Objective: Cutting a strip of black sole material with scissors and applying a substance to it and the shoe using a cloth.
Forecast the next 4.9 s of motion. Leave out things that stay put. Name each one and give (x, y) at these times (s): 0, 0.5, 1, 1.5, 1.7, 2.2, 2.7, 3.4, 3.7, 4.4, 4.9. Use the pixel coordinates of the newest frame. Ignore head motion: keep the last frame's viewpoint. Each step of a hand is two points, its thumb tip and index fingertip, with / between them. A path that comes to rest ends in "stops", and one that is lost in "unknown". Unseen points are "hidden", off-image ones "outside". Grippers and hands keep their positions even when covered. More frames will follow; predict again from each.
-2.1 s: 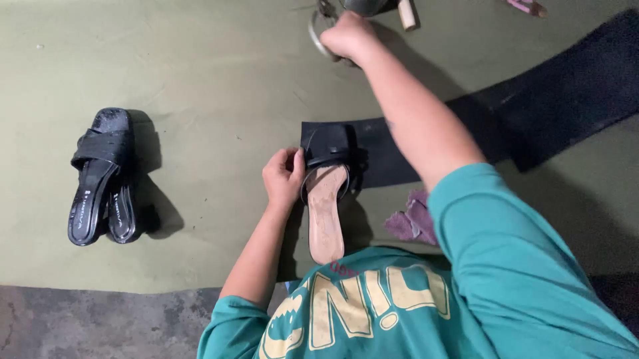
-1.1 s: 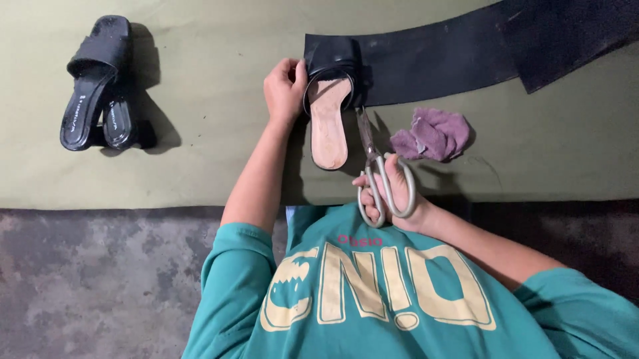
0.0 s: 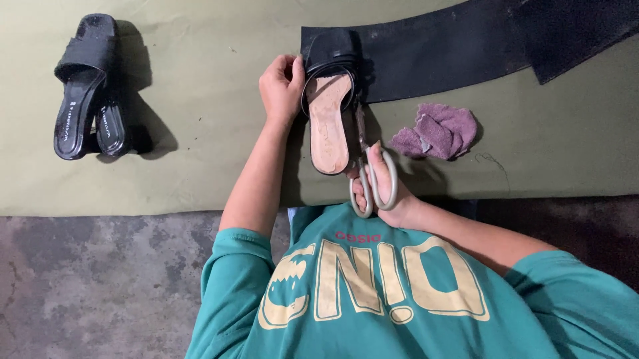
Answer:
metal scissors with grey handles: (365, 155) (366, 152) (369, 154) (386, 149) (388, 150) (393, 159) (398, 155) (582, 69) (588, 52) (608, 12) outside
black strappy sandal with tan insole: (329, 102) (329, 102) (330, 102) (236, 60) (227, 69) (226, 62) stops
long strip of black sole material: (474, 42) (475, 38) (485, 38) (485, 38) (485, 38) (485, 38) (488, 42) (484, 46) (487, 47) (501, 38) outside
left hand: (298, 60)/(300, 67) (300, 58)/(292, 79) (316, 88)/(305, 76) (216, 55)/(207, 49) (207, 51)/(201, 47) (278, 61)/(261, 36) (325, 61)/(289, 37) (321, 73)/(320, 67) (324, 71)/(327, 68) (342, 75)/(340, 83) (360, 30)/(361, 40)
right hand: (378, 144)/(351, 181) (371, 142)/(352, 178) (370, 145)/(358, 175) (387, 147)/(375, 169) (386, 153)/(378, 170) (394, 161)/(383, 173) (401, 156)/(388, 171) (538, 85)/(567, 84) (554, 52)/(585, 45) (579, 18)/outside outside

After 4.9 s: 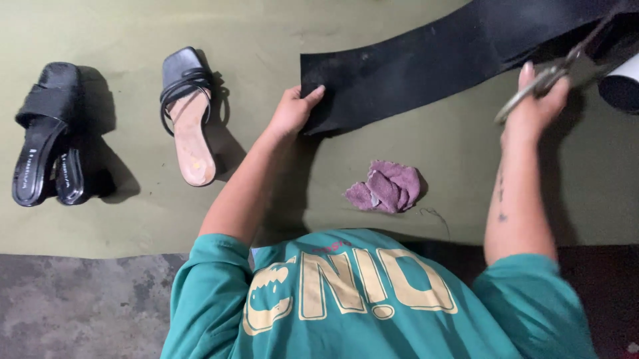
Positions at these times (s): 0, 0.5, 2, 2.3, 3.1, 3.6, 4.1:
metal scissors with grey handles: (559, 70) (405, 178) (367, 159) (367, 156) (369, 156) (370, 156) (368, 161)
black wide-strap heeled mule: (45, 132) (45, 132) (45, 132) (45, 132) (51, 125) outside (309, 130)
long strip of black sole material: (469, 45) (452, 66) (455, 61) stops
left hand: (323, 88)/(325, 95) (324, 113)/(322, 106) (346, 104)/(349, 127) (343, 102)/(345, 123) (61, 138)/(30, 133) outside (307, 146)/(298, 131)
right hand: (531, 67)/(542, 77) (421, 194)/(383, 185) (373, 155)/(354, 176) (380, 153)/(350, 171) (383, 151)/(356, 174) (381, 151)/(356, 174) (373, 154)/(350, 175)

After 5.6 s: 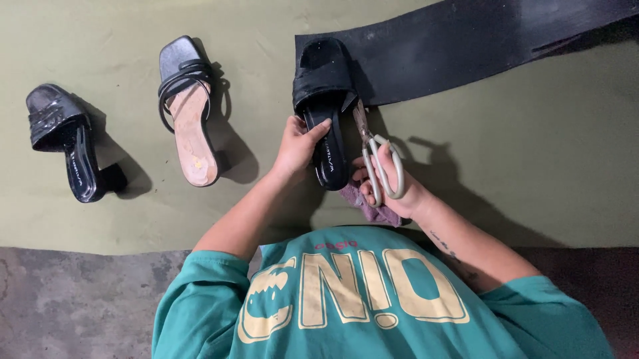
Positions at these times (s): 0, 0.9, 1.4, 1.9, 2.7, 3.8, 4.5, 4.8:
metal scissors with grey handles: (371, 148) (369, 146) (370, 146) (366, 146) (357, 138) stops
black wide-strap heeled mule: (324, 112) (256, 72) (204, 39) stops
left hand: (329, 118)/(313, 121) (263, 92)/(249, 89) (201, 61)/(173, 49) (337, 73)/(341, 94) (343, 86)/(342, 105) stops
right hand: (386, 142)/(355, 162) (376, 138)/(355, 164) (368, 149)/(360, 167) (371, 150)/(354, 165) (361, 144)/(340, 153) (351, 152)/(341, 153) (354, 125)/(335, 155) (354, 126)/(338, 157)

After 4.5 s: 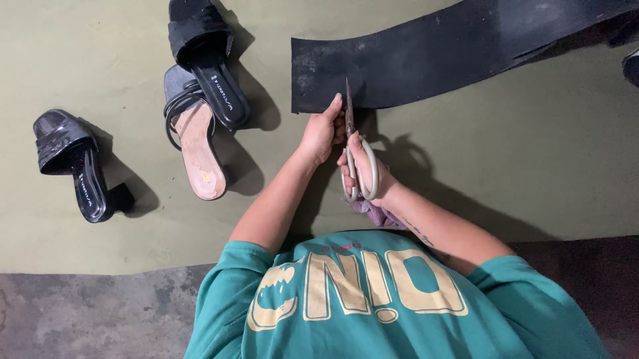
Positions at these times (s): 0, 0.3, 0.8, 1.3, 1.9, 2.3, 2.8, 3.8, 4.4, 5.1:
long strip of black sole material: (461, 44) (459, 43) (459, 44) (461, 45) (465, 42) (468, 42) (477, 38) (469, 37) (461, 41) (461, 42)
right hand: (354, 133)/(337, 163) (354, 134)/(341, 165) (353, 135)/(341, 165) (357, 135)/(345, 165) (364, 139)/(343, 162) (365, 157)/(348, 165) (358, 142)/(341, 156) (364, 137)/(347, 161) (371, 133)/(339, 154) (362, 133)/(343, 160)

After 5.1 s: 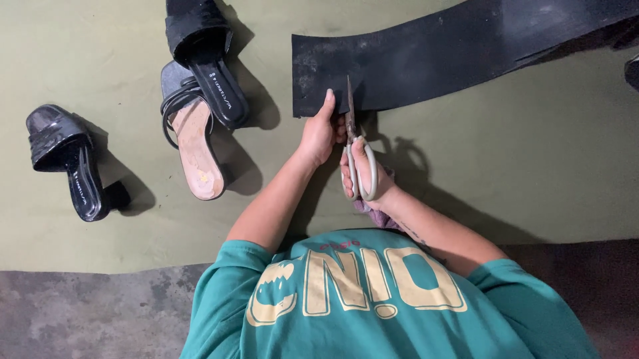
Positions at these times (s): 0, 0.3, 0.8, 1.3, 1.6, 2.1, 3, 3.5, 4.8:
metal scissors with grey handles: (354, 142) (354, 142) (357, 140) (357, 140) (361, 159) (376, 164) (355, 171) (360, 167) (348, 145)
long strip of black sole material: (462, 46) (463, 46) (465, 48) (456, 51) (456, 51) (455, 54) (451, 45) (449, 49) (450, 52)
left hand: (332, 93)/(340, 116) (333, 94)/(341, 116) (335, 142)/(332, 145) (285, 112)/(295, 120) (292, 112)/(298, 118) (288, 127)/(295, 120) (323, 99)/(326, 93) (338, 116)/(339, 110) (323, 95)/(321, 97)
right hand: (361, 136)/(341, 162) (358, 138)/(341, 163) (366, 135)/(334, 159) (371, 138)/(340, 158) (378, 158)/(344, 177) (386, 165)/(361, 180) (367, 176)/(339, 185) (356, 179)/(345, 179) (358, 154)/(334, 159)

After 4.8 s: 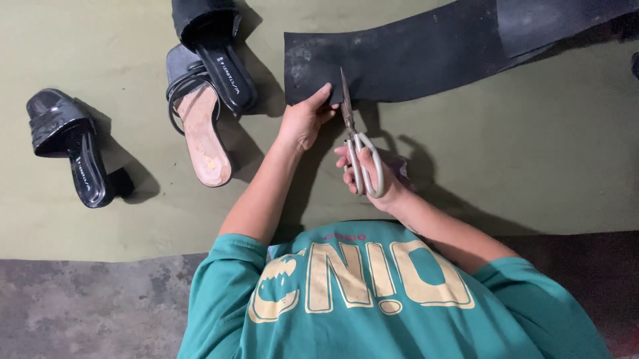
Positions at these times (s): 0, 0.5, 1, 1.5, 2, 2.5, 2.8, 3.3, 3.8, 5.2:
metal scissors with grey handles: (354, 137) (352, 131) (351, 133) (351, 135) (349, 134) (348, 131) (346, 122) stops
left hand: (330, 86)/(327, 87) (332, 96)/(332, 96) (332, 95)/(333, 94) (333, 94)/(333, 97) (331, 107)/(339, 119) (325, 67)/(314, 68) (320, 83)/(319, 89) stops
right hand: (365, 145)/(339, 151) (356, 142)/(334, 146) (351, 136)/(338, 156) (349, 138)/(339, 158) (348, 136)/(338, 158) (352, 140)/(335, 150) (353, 127)/(330, 142) (352, 127)/(332, 150) (347, 127)/(332, 149) (351, 124)/(330, 146)

